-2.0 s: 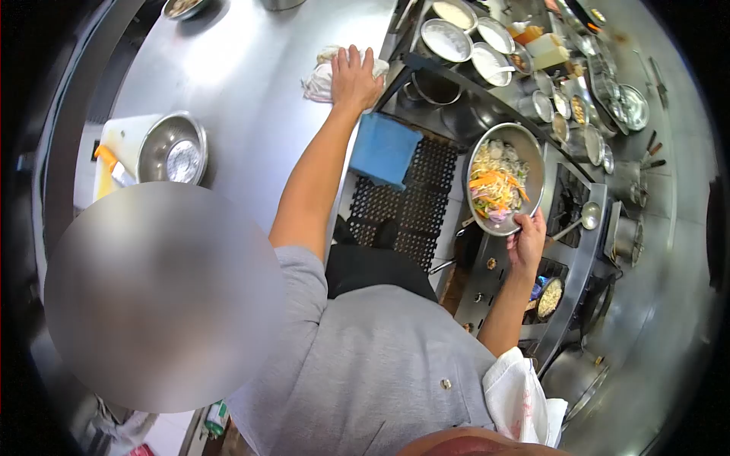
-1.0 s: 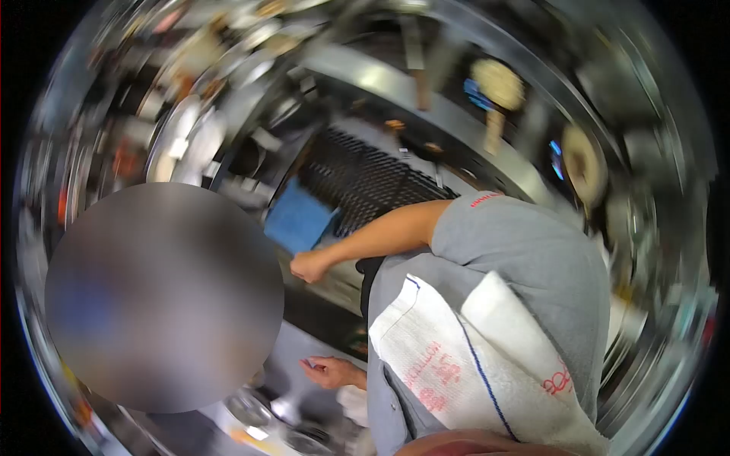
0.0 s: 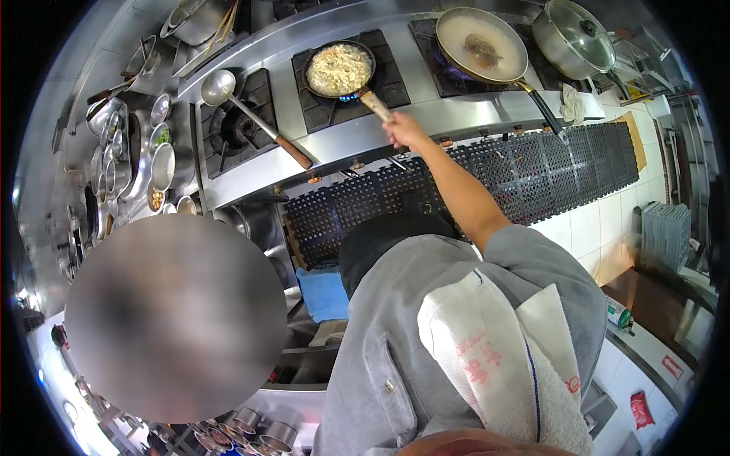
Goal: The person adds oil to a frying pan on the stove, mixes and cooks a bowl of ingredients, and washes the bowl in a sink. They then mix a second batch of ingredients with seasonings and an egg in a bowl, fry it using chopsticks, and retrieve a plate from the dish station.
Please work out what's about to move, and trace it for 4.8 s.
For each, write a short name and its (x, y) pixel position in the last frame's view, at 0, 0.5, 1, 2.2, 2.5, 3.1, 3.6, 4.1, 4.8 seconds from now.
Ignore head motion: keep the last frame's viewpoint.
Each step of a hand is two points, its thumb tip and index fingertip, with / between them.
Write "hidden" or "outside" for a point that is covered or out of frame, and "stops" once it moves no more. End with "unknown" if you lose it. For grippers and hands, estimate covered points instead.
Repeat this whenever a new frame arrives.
left hand: (347, 318)/(342, 316) (268, 287)/(272, 286) (311, 283)/(312, 282) unknown
right hand: (378, 128)/(381, 129) (378, 130)/(381, 132) (428, 274)/(428, 275) (547, 124)/(560, 118) (509, 132)/(512, 132) (499, 198)/(494, 193) (445, 205)/(434, 197) (367, 215)/(359, 211) (278, 245)/(278, 242)

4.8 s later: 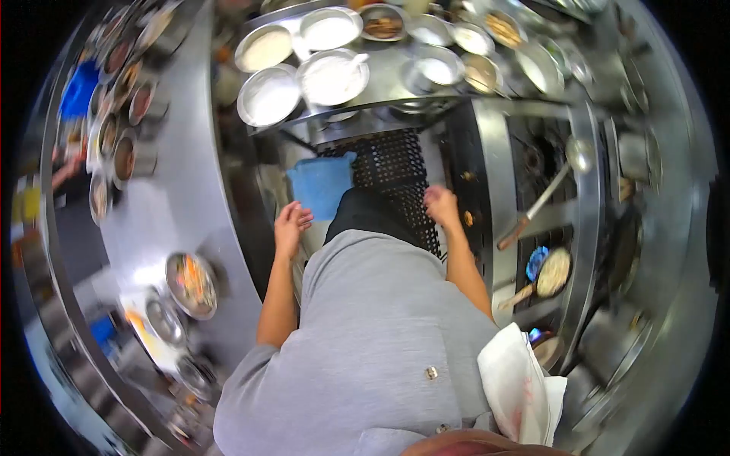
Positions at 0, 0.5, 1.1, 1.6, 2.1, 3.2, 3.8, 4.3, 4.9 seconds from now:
steel mixing bowl of vegetables and seafood: (192, 285) (194, 284) (325, 141) (385, 118) (411, 106) (432, 101) (406, 84) (424, 51) (417, 57)
long metal seasoning spoon: hidden hidden (486, 78) (490, 90) (492, 90) (475, 41) (437, 42) (476, 20) (468, 26)
left hand: (298, 208)/(300, 204) (211, 292)/(207, 282) (324, 180)/(315, 164) (378, 143)/(368, 127) (395, 119)/(389, 105) (406, 115)/(402, 104) (384, 104)/(378, 92) (403, 70)/(398, 58) (393, 73)/(391, 61)
right hand: (431, 197)/(430, 193) (418, 142)/(415, 143) (506, 82)/(502, 83) (509, 89)/(505, 88) (518, 99)/(510, 98) (501, 48)/(495, 46) (466, 38)/(458, 40) (502, 18)/(493, 19) (503, 28)/(495, 27)

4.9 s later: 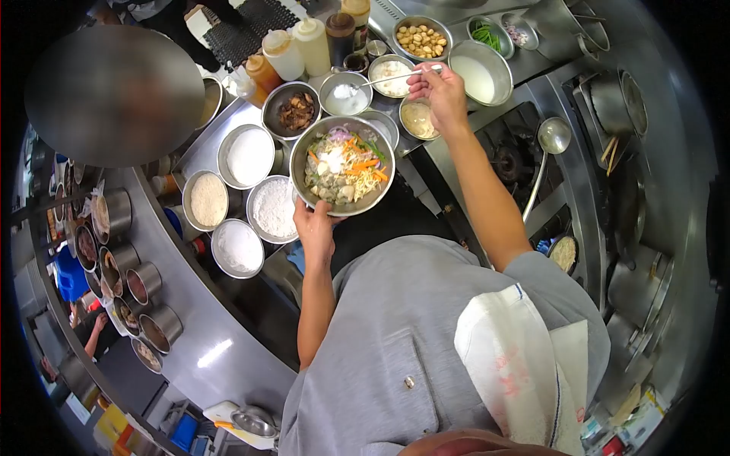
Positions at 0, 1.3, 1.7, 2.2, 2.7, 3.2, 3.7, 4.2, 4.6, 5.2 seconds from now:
steel mixing bowl of vegetables and seafood: (342, 165) (300, 288) (307, 283) (305, 278) (295, 267) (299, 282) (299, 269) (296, 273) (302, 281) (285, 269)
long metal seasoning spoon: (381, 80) (328, 123) (328, 123) (328, 123) (328, 123) (328, 123) (328, 123) (328, 123) (328, 123) hidden
white plastic flour spoon: hidden (291, 211) (281, 211) (296, 208) (267, 219) (291, 205) (293, 208) (276, 224) (296, 204) (256, 219)
left hand: (327, 203)/(319, 182) (304, 323)/(292, 311) (312, 321)/(298, 308) (309, 315)/(296, 302) (300, 307)/(288, 293) (305, 319)/(294, 306) (302, 309)/(290, 296) (299, 312)/(287, 299) (307, 319)/(292, 307) (294, 308)/(280, 295)
right hand: (422, 67)/(412, 69) (297, 204)/(289, 203) (294, 189)/(289, 190) (298, 199)/(292, 197) (280, 196)/(274, 195) (297, 186)/(294, 189) (299, 195)/(290, 197) (286, 191)/(281, 192) (298, 197)/(295, 196) (269, 192)/(264, 192)

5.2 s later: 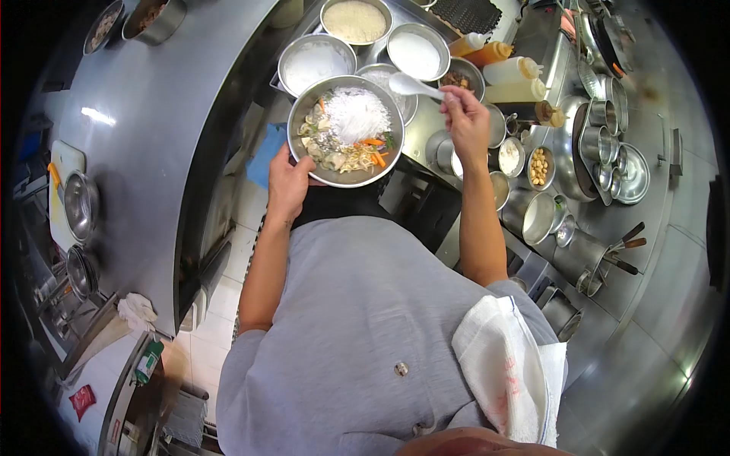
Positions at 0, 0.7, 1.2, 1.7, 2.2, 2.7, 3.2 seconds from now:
steel mixing bowl of vegetables and seafood: (346, 131) (161, 156) (123, 184) stops
white plastic flour spoon: (415, 88) (395, 96) hidden hidden hidden hidden hidden
white egg: hidden hidden hidden hidden (73, 146) (104, 190) (85, 194)
left hand: (311, 161)/(310, 138) (164, 194)/(155, 187) (153, 223)/(152, 225) (155, 222)/(156, 223) (145, 280)/(146, 282) (146, 271)/(145, 274) (146, 270)/(140, 269)

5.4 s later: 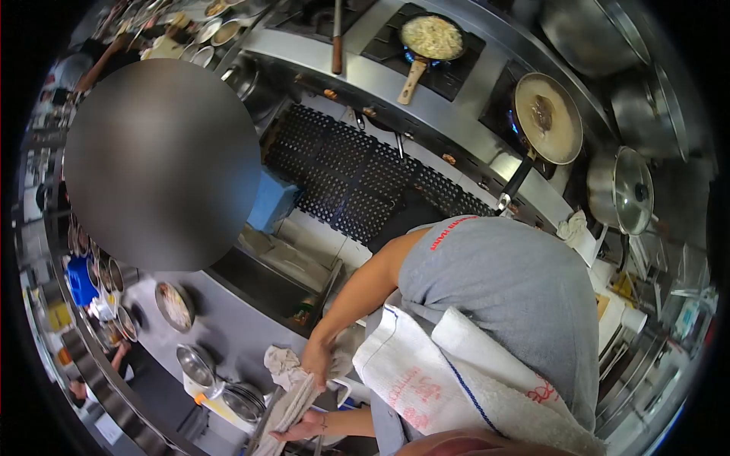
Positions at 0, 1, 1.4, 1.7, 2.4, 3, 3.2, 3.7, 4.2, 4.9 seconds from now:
small black frying pan with wooden handle: (432, 39) (437, 39) (440, 45) (481, 48) (634, 337) (645, 349) (669, 333) (692, 307) (678, 293) (651, 331)
round vegetable pancake: (432, 38) (437, 38) (441, 44) (481, 47) (635, 337) (645, 349) (669, 333) (694, 304) (678, 293) (652, 331)
left hand: (270, 432)/(265, 413) (213, 199)/(196, 191) (265, 188)/(257, 173) (317, 202)/(311, 191) (479, 237)/(472, 235) (603, 262)/(598, 260) (614, 272)/(609, 270) (623, 292)/(619, 292) (612, 308)/(608, 310) (537, 347)/(532, 350)
right hand: (329, 382)/(314, 385) (423, 93)/(423, 97) (433, 88)/(430, 102) (474, 101)/(471, 119) (600, 358)/(590, 366) (627, 354)/(623, 356) (655, 338)/(650, 340) (684, 314)/(680, 316) (670, 301)/(667, 303) (638, 351)/(633, 356)

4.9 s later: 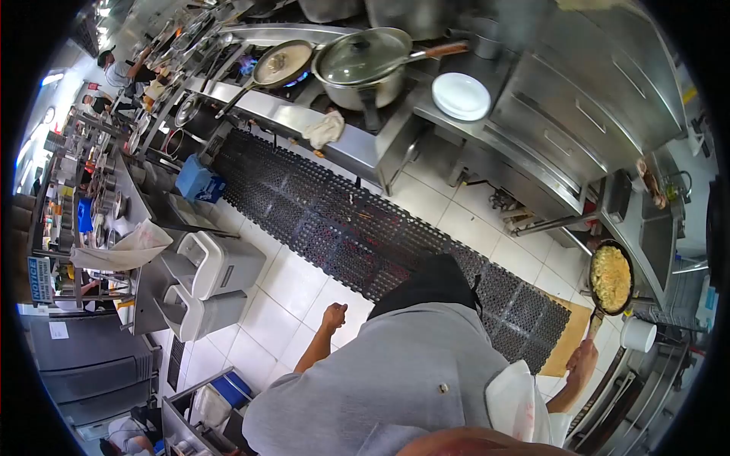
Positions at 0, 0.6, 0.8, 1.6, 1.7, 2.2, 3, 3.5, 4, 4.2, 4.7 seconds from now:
small black frying pan with wooden handle: (611, 277) (282, 31) (237, 41) (239, 62) stops
round vegetable pancake: (611, 277) (281, 31) (237, 41) (239, 62) stops
long wooden chopstick: hidden hidden hidden hidden hidden (236, 9) (193, 66) (209, 61) (204, 61) stops
long wooden chopstick: hidden hidden hidden hidden hidden (238, 10) (192, 68) (223, 67) (221, 63) (219, 64) (215, 65)
left hand: (347, 302)/(346, 309) (236, 250)/(241, 254) (209, 241)/(214, 244) (168, 119)/(171, 123) (172, 100)/(176, 103) (234, 16)/(235, 13) (180, 81)/(185, 80) (202, 65)/(205, 65) stops
right hand: (595, 333)/(584, 347) (275, 67)/(279, 77) (225, 67)/(228, 74) (219, 88)/(221, 91) (222, 86)/(225, 89) (209, 110)/(215, 110) (193, 65)/(194, 67) (222, 60)/(226, 61) (219, 58)/(223, 59) (217, 59)/(221, 61) (212, 65)/(216, 65)

